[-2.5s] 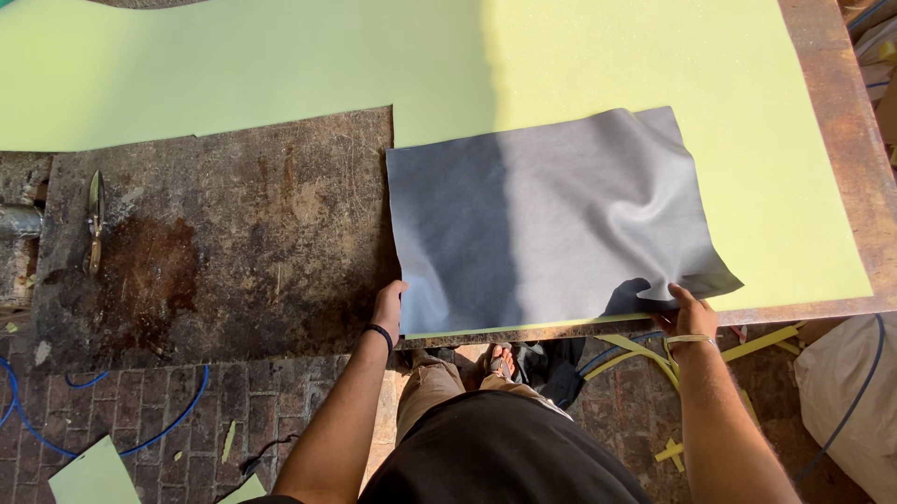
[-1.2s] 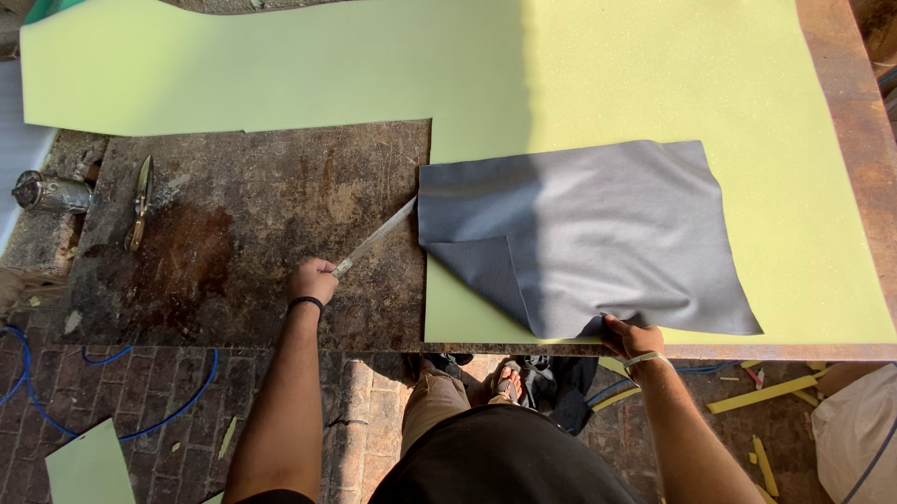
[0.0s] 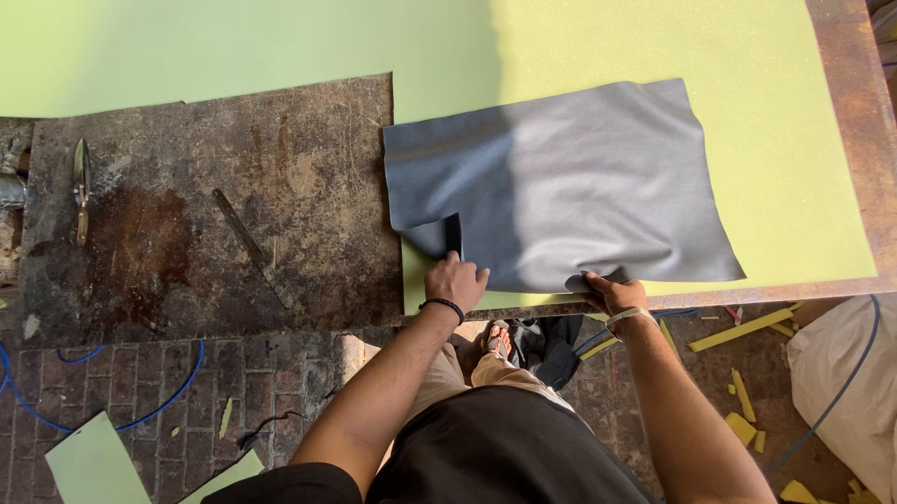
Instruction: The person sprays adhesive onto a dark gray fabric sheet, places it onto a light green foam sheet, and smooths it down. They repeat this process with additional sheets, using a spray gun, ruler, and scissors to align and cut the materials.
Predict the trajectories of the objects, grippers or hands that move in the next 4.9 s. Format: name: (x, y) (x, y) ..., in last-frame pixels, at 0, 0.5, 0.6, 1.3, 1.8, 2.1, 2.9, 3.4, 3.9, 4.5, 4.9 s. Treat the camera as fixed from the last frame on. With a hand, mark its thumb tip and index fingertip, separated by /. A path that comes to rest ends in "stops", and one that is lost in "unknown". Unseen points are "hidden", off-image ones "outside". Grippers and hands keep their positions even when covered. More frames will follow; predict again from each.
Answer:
dark gray rectangular fabric sheet: (558, 193) (546, 193) (539, 193) (537, 200) (566, 209) (576, 208) (587, 217) (565, 210) (558, 206) (572, 220) (572, 214)
left hand: (487, 272)/(468, 281) (396, 247)/(399, 244) (394, 248)/(396, 245) (397, 276)/(385, 275) (513, 275)/(504, 233) (508, 271)/(505, 231) (453, 193)/(443, 184) (437, 172)/(422, 155) (423, 153)/(415, 149) (531, 203)/(519, 168) (563, 169)/(552, 134)
right hand: (593, 272)/(593, 284) (629, 237)/(621, 234) (637, 238)/(630, 238) (592, 275)/(591, 282) (652, 269)/(659, 282) (737, 270)/(752, 271) (581, 238)/(571, 214) (491, 223)/(487, 181) (488, 219)/(487, 180) (642, 190)/(636, 173) (684, 148)/(698, 153)

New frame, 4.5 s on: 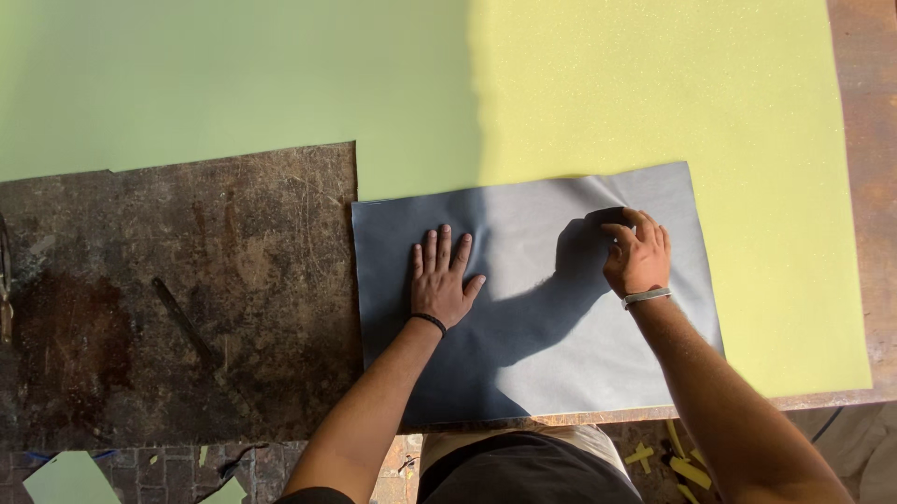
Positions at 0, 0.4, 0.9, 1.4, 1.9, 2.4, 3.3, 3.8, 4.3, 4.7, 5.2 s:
dark gray rectangular fabric sheet: (533, 297) (534, 281) (544, 270) (528, 277) (538, 291) stops
flat metal ruler blade: (193, 339) (193, 339) (193, 339) (193, 339) (193, 339) (193, 339) (207, 332) (234, 313) (417, 210) (421, 192) (429, 196)
left hand: (484, 275)/(466, 233) (520, 229)/(503, 185) (520, 225)/(502, 182) (698, 342)/(716, 293) (537, 300)/(522, 266) (396, 415)/(366, 396) (242, 398)/(223, 390) (284, 377)/(270, 362) (404, 263)/(369, 228) (404, 245)/(365, 210) (401, 243)/(363, 209)
right hand: (614, 248)/(607, 227) (666, 181)/(683, 182) (688, 179)/(714, 172) (714, 336)/(727, 327) (633, 318)/(615, 299) (468, 349)/(444, 325) (378, 349)/(380, 341) (367, 349)/(371, 335) (470, 246)/(470, 239) (468, 181)/(466, 181) (484, 180)/(481, 179)

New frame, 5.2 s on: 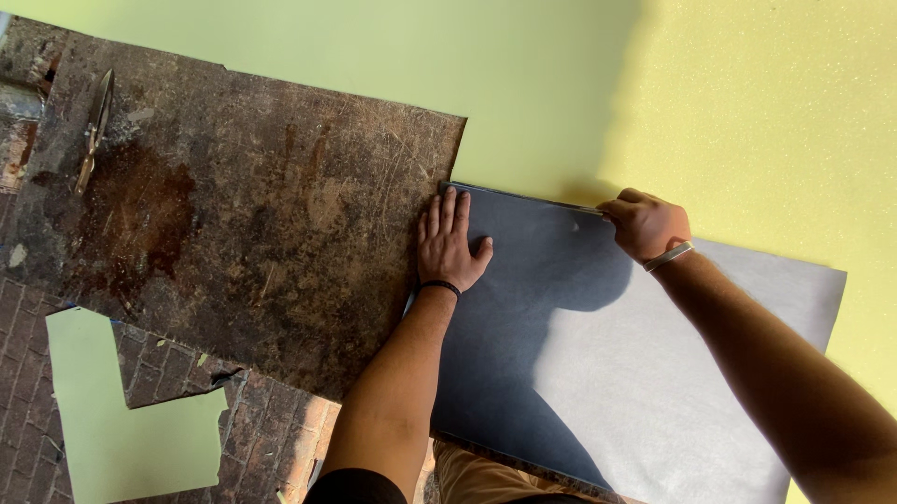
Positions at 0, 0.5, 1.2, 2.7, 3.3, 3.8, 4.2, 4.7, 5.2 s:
dark gray rectangular fabric sheet: (624, 350) (624, 350) (624, 350) (624, 350) (624, 350) (622, 305) (612, 365) (365, 292) (267, 217)
flat metal ruler blade: (530, 199) (638, 216) (852, 241) (879, 357) outside outside (679, 429) (429, 289) (316, 214)
left hand: (484, 238)/(461, 189) (481, 234)/(458, 187) (732, 328)/(725, 264) (835, 287)/(866, 231) (736, 337)/(767, 286) (461, 296)/(424, 255) (442, 313)/(424, 315) (193, 273)/(196, 269) (121, 211)/(122, 209)
right hand: (602, 210)/(598, 208) (721, 228)/(712, 223) outside/(895, 238) (814, 414)/(831, 391) outside outside (601, 469)/(627, 462) (415, 361)/(435, 348) (331, 284)/(350, 278)

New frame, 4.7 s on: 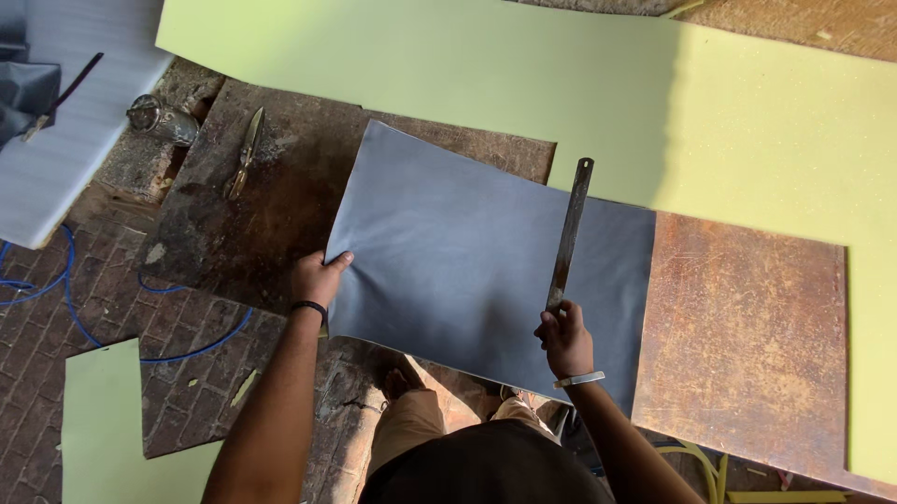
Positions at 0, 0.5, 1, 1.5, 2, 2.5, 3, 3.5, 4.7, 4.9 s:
dark gray rectangular fabric sheet: (491, 273) (384, 229) (370, 222) (419, 225) (418, 244) stops
flat metal ruler blade: (569, 241) (471, 211) (440, 218) hidden hidden hidden hidden hidden hidden hidden
metal spray gun: (164, 120) (164, 120) (164, 120) (164, 120) (164, 120) (164, 120) (142, 112) (114, 134) (328, 170) (335, 170)
blue air hose: (154, 358) (154, 358) (154, 358) (154, 358) (154, 358) (154, 358) (154, 358) (154, 358) (182, 377) (180, 378)
left hand: (351, 255)/(343, 259) (257, 225)/(251, 227) (245, 214)/(240, 210) (396, 252)/(401, 246) (259, 196)/(235, 189) (232, 164)/(198, 139) (167, 121)/(121, 99) (99, 119)/(60, 85) (277, 371)/(266, 372) (278, 363)/(263, 367)
right hand: (546, 314)/(556, 307) (464, 266)/(473, 266) (433, 282)/(440, 275) (466, 235)/(482, 228) (368, 236)/(371, 231) (291, 234)/(296, 232) (270, 240)/(275, 239) (139, 226)/(165, 175) (332, 230)/(337, 211) (340, 232)/(346, 212)

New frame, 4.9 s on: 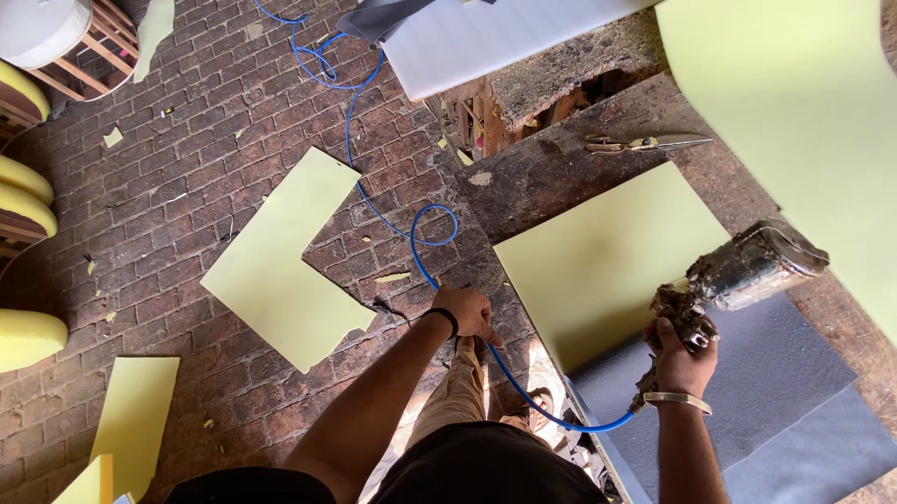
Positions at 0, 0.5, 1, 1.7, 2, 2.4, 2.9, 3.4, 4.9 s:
dark gray rectangular fabric sheet: (736, 406) (736, 406) (736, 406) (736, 406) (736, 406) (736, 406) (736, 406) (736, 406) (685, 396)
metal spray gun: (732, 280) (712, 280) (705, 292) (723, 277) (769, 244) (702, 218) (594, 282) (643, 258) (559, 69)
blue air hose: (423, 273) (434, 270) (443, 266) (441, 261) (431, 254) (395, 261) (418, 278) (426, 258) (379, 117)
left hand: (501, 350)/(479, 330) (511, 348)/(492, 329) (512, 336)/(494, 321) (516, 331)/(493, 318) (506, 340)/(494, 321) (479, 341)/(466, 318) (471, 377)/(474, 349) (471, 345)/(471, 324) (520, 132)/(529, 113)
right hand: (663, 321)/(684, 310) (649, 327)/(669, 313) (643, 330)/(656, 322) (662, 311)/(667, 312) (697, 277)/(705, 283) (644, 260)/(650, 258) (566, 339)/(573, 317) (601, 301)/(602, 300) (654, 407)/(704, 447)

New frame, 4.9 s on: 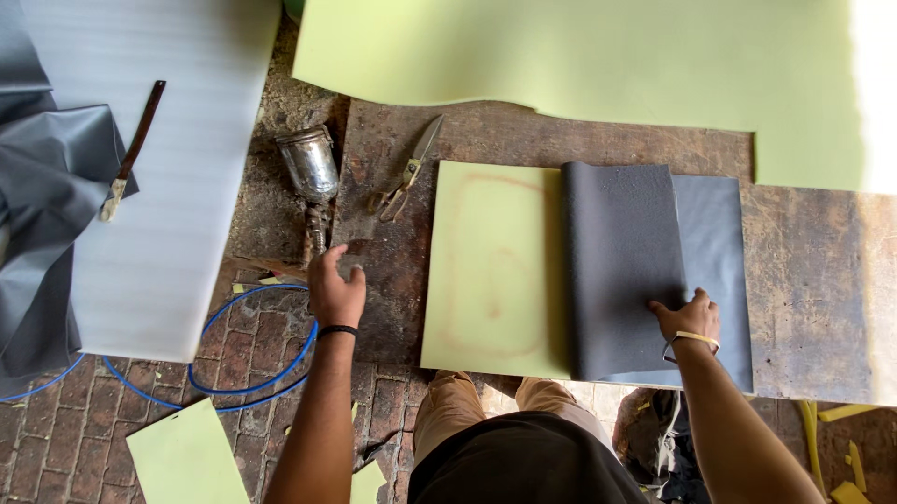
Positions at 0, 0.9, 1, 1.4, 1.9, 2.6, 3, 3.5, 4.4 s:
dark gray rectangular fabric sheet: (656, 274) (647, 309) (637, 305) (595, 279) (603, 269) (603, 269) (603, 269) (603, 269) (531, 271)
flat metal ruler blade: hidden (632, 281) (632, 281) (632, 281) (632, 281) (632, 281) (678, 264) (828, 299) (807, 323)
left hand: (355, 265)/(343, 245) (464, 352)/(461, 336) (443, 359)/(431, 342) (555, 322)/(537, 288) (521, 215)/(524, 181) (515, 176)/(507, 140) (591, 371)/(595, 325) (480, 322)/(448, 293) (494, 308)/(472, 287)
right hand: (653, 308)/(703, 296) (592, 244)/(586, 244) (558, 242)/(553, 245) (495, 233)/(493, 235) (522, 236)/(534, 208) (520, 308)/(534, 270) (625, 331)/(641, 318) (747, 332)/(757, 325) (523, 294)/(514, 283)

